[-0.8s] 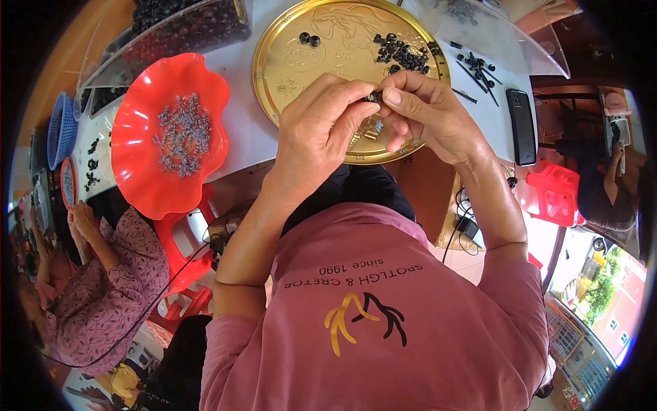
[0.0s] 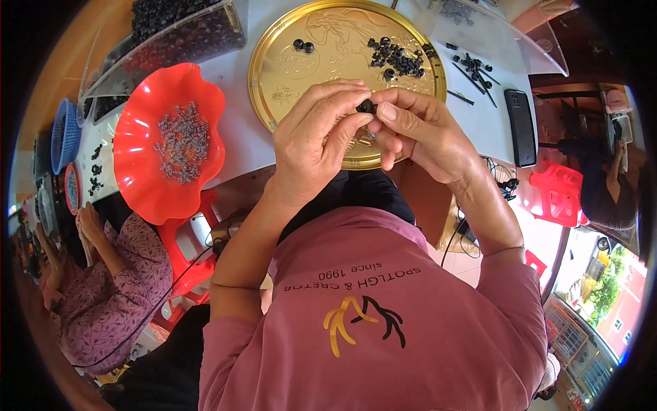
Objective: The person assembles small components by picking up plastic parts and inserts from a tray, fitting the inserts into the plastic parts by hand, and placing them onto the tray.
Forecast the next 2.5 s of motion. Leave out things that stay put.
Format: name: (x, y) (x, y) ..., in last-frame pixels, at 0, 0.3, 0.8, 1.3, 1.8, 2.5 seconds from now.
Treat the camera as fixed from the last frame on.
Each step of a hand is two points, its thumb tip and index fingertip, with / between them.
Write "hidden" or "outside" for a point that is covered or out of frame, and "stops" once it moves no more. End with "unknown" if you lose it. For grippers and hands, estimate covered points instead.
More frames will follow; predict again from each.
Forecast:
small round black plastic part: (365, 107) (366, 104) (385, 130) (381, 111) hidden hidden
small round black plastic part: (389, 74) (389, 74) (389, 74) (389, 74) (389, 74) (369, 89)
left hand: (366, 114)/(366, 93) (366, 112)/(364, 92) (385, 133)/(386, 110) (380, 119)/(385, 95) (327, 106)/(323, 75) (346, 103)/(348, 81)
right hand: (386, 104)/(366, 111) (381, 108)/(372, 109) (407, 116)/(366, 125) (404, 102)/(384, 120) (517, 6)/outside (375, 93)/(372, 87)

